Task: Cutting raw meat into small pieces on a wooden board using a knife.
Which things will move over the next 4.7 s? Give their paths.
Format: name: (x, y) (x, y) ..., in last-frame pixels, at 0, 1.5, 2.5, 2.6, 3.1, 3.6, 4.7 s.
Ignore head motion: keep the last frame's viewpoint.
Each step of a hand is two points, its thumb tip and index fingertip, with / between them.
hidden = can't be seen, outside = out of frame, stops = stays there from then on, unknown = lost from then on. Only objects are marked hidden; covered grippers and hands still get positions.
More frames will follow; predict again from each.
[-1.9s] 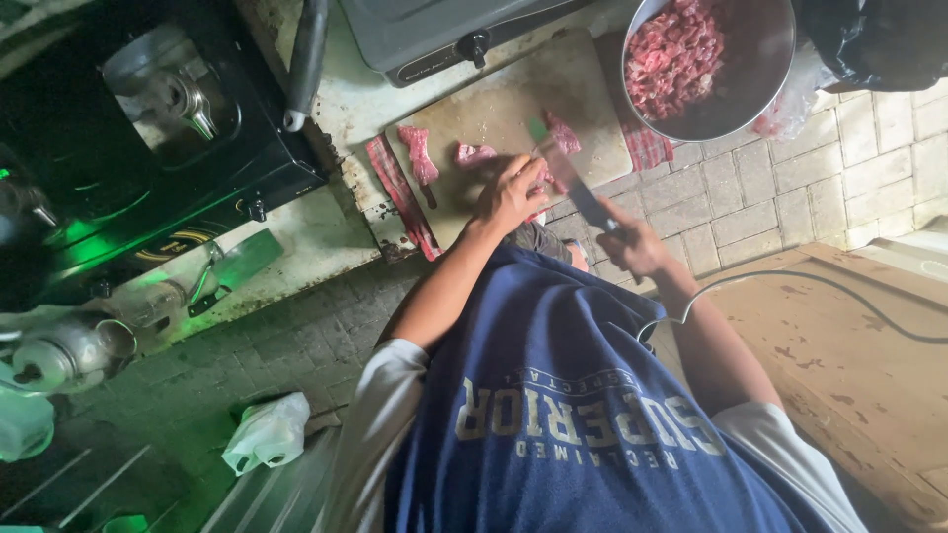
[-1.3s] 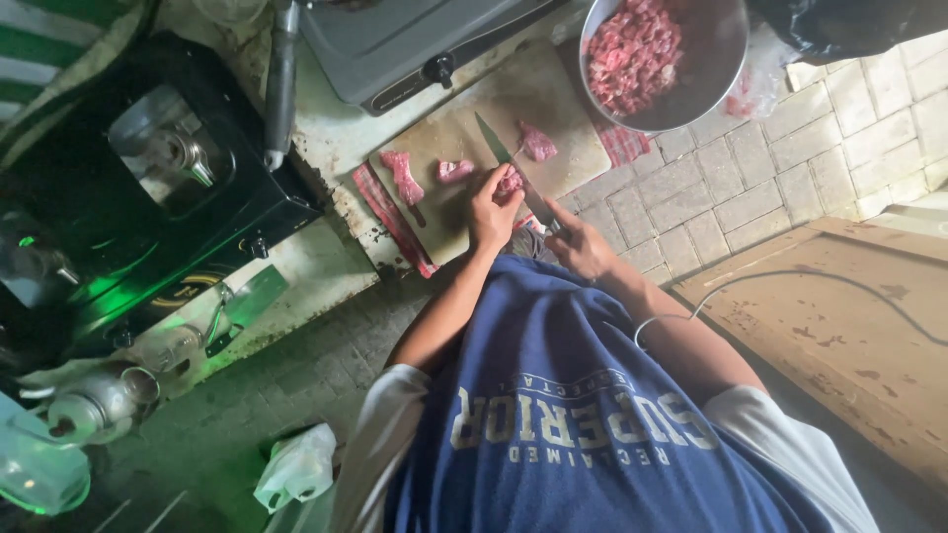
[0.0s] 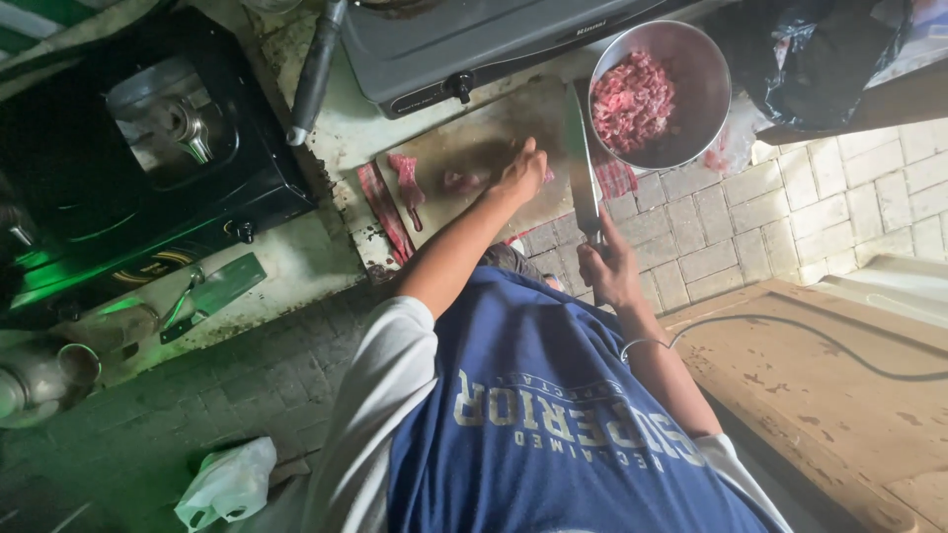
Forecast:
large kitchen knife: (582, 175) (551, 196) (509, 181) (511, 182) (553, 209) (539, 216) (572, 203)
piece of raw meat: (544, 172) (512, 181) (518, 185) (518, 184) (510, 183) (513, 181) (519, 194)
left hand: (538, 174)/(527, 145) (523, 203)/(524, 193) (515, 198)/(513, 195) (515, 196)/(513, 192) (513, 198)/(511, 190) (512, 197)/(512, 195) (518, 196)/(526, 181)
right hand: (582, 246)/(593, 203) (573, 245)/(574, 213) (540, 220)/(547, 217) (545, 226)/(550, 222) (581, 251)/(592, 252) (566, 256)/(578, 256) (587, 257)/(595, 254)

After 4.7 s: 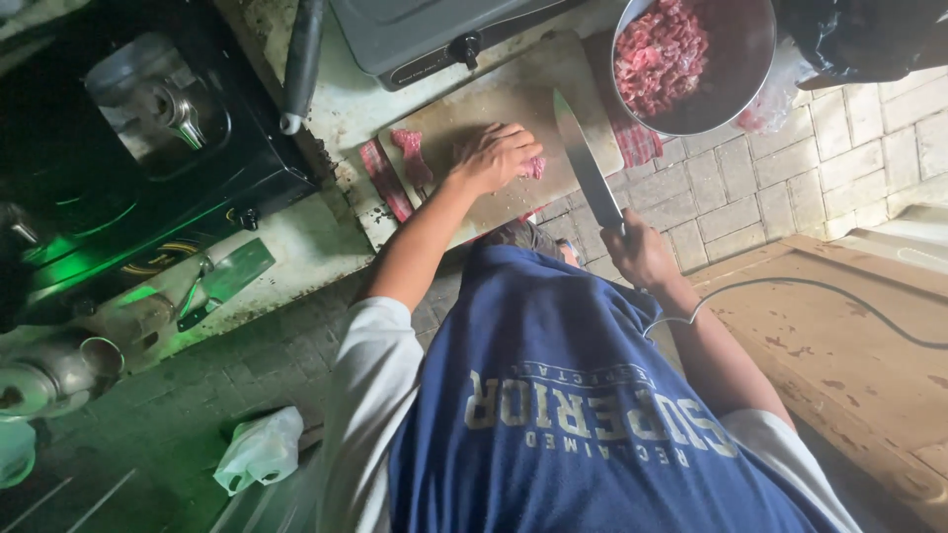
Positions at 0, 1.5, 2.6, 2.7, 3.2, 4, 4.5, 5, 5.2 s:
large kitchen knife: (590, 175) (553, 181) (559, 200) (553, 195) (540, 159) (556, 207) (527, 162) (538, 193) (545, 201)
left hand: (530, 167)/(539, 151) (538, 172)/(540, 163) (535, 177)/(536, 173) (534, 176)/(536, 173) (539, 178)/(537, 173) (526, 181)/(527, 179) (530, 181)/(528, 174) (519, 183)/(520, 183) (519, 182)/(519, 181)
right hand: (606, 232)/(615, 228) (581, 238)/(585, 232) (590, 256)/(597, 249) (587, 252)/(591, 247) (567, 209)/(574, 202) (595, 261)/(596, 252) (553, 214)/(563, 202) (573, 245)/(577, 235) (585, 254)/(589, 246)

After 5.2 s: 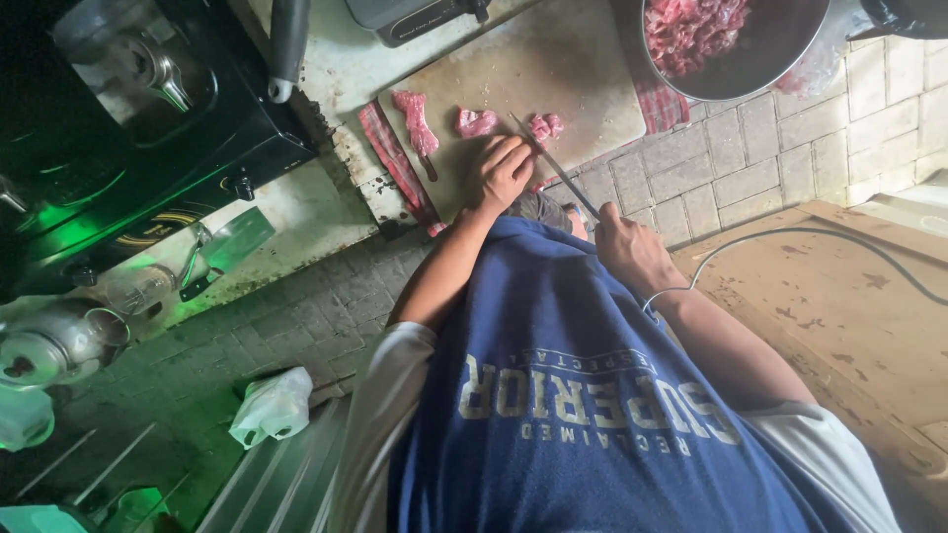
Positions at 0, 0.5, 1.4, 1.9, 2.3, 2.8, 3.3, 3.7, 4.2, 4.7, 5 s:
large kitchen knife: (560, 173) (535, 140) (550, 176) (553, 130) (582, 151) (551, 151) (776, 83) (759, 83) (573, 145) (607, 142) (598, 144)
piece of raw meat: (544, 127) (546, 125) (543, 129) (541, 133) (539, 128) (536, 136) (715, 13) hidden hidden hidden hidden
fatty chunk of raw meat: (476, 123) (476, 123) (476, 123) (476, 123) (476, 123) (476, 123) (476, 123) (476, 123) (487, 119) (556, 123) (560, 124)
left hand: (532, 151)/(532, 150) (535, 153)/(537, 150) (525, 155)/(531, 155) (534, 143)/(532, 135) (526, 153)/(526, 105) (540, 151)/(530, 120) (720, 10)/outside (547, 28)/(551, 20) (489, 119)/(485, 122) (529, 141)/(541, 123) (558, 138)/(571, 124)
right hand: (601, 231)/(605, 222) (570, 195)/(573, 188) (583, 233)/(590, 226) (576, 186)/(589, 177) (591, 197)/(601, 194) (559, 210)/(572, 202) (727, 166)/(741, 172) (715, 163)/(720, 156) (585, 208)/(597, 201) (604, 207)/(619, 201) (605, 201)/(620, 198)

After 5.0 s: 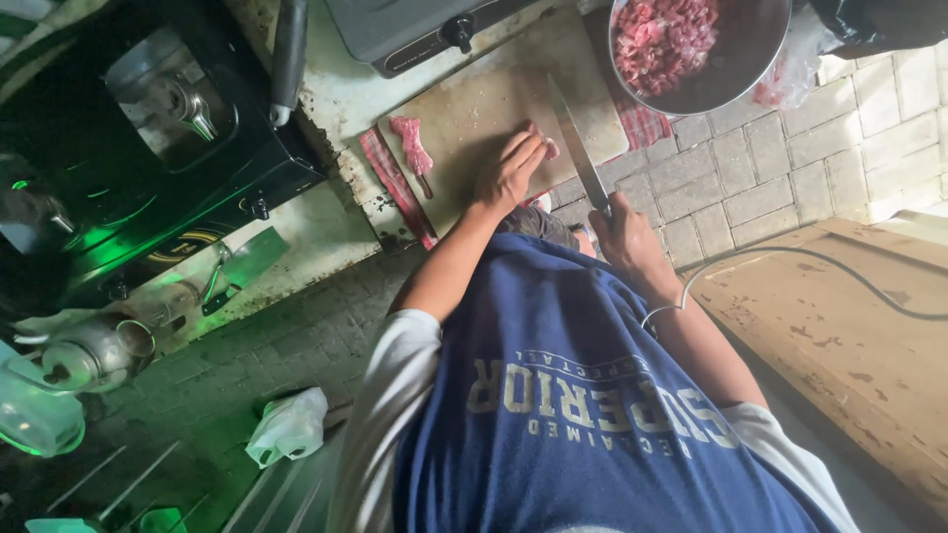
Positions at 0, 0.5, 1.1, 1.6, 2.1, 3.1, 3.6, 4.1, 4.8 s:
large kitchen knife: (581, 160) (573, 166) (594, 156) (593, 165) (580, 169) (557, 135) (559, 140) (582, 177) (566, 175)
fatty chunk of raw meat: (542, 142) (539, 137) (553, 143) (554, 134) (555, 134) (555, 116) (559, 120) (548, 131) (551, 122)
left hand: (541, 155)/(552, 142) (529, 149)/(537, 143) (565, 148)/(549, 146) (546, 152)/(551, 144) (551, 135)/(552, 139) (548, 133)/(556, 131) (548, 123)/(545, 138) (537, 149)/(543, 148) (545, 148)/(545, 148)
right hand: (590, 214)/(605, 211) (590, 217)/(607, 216) (600, 206)/(613, 202) (603, 221)/(617, 216) (600, 223)/(616, 217) (580, 190)/(583, 181) (586, 199)/(595, 177) (604, 232)/(620, 231) (585, 227)/(597, 222)

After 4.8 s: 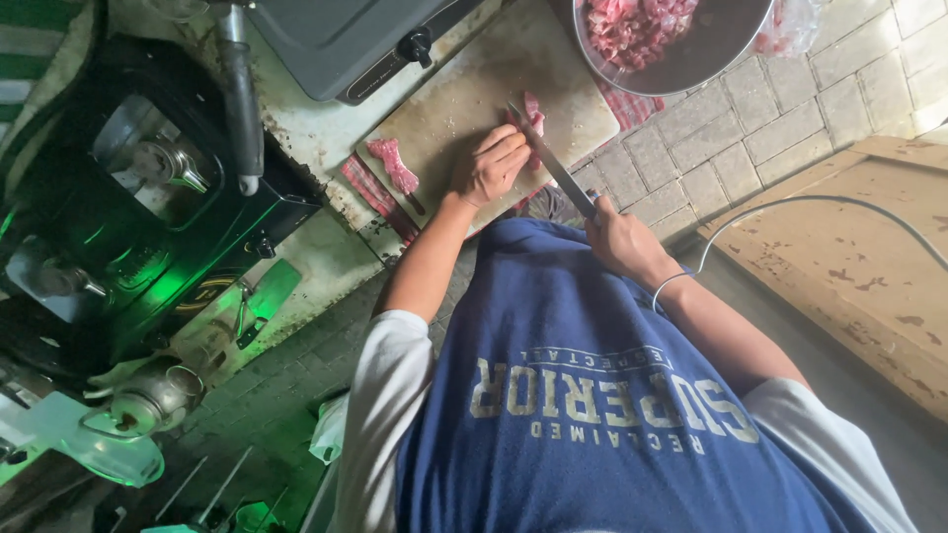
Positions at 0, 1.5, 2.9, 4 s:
large kitchen knife: (558, 172) (531, 146) (516, 123) (523, 118)
left hand: (530, 151)/(530, 150) (524, 142)/(522, 138) (519, 134)/(516, 139) (530, 140)/(523, 141)
right hand: (586, 224)/(598, 216) (574, 189)/(573, 183) (559, 170)/(563, 160) (572, 162)/(576, 161)

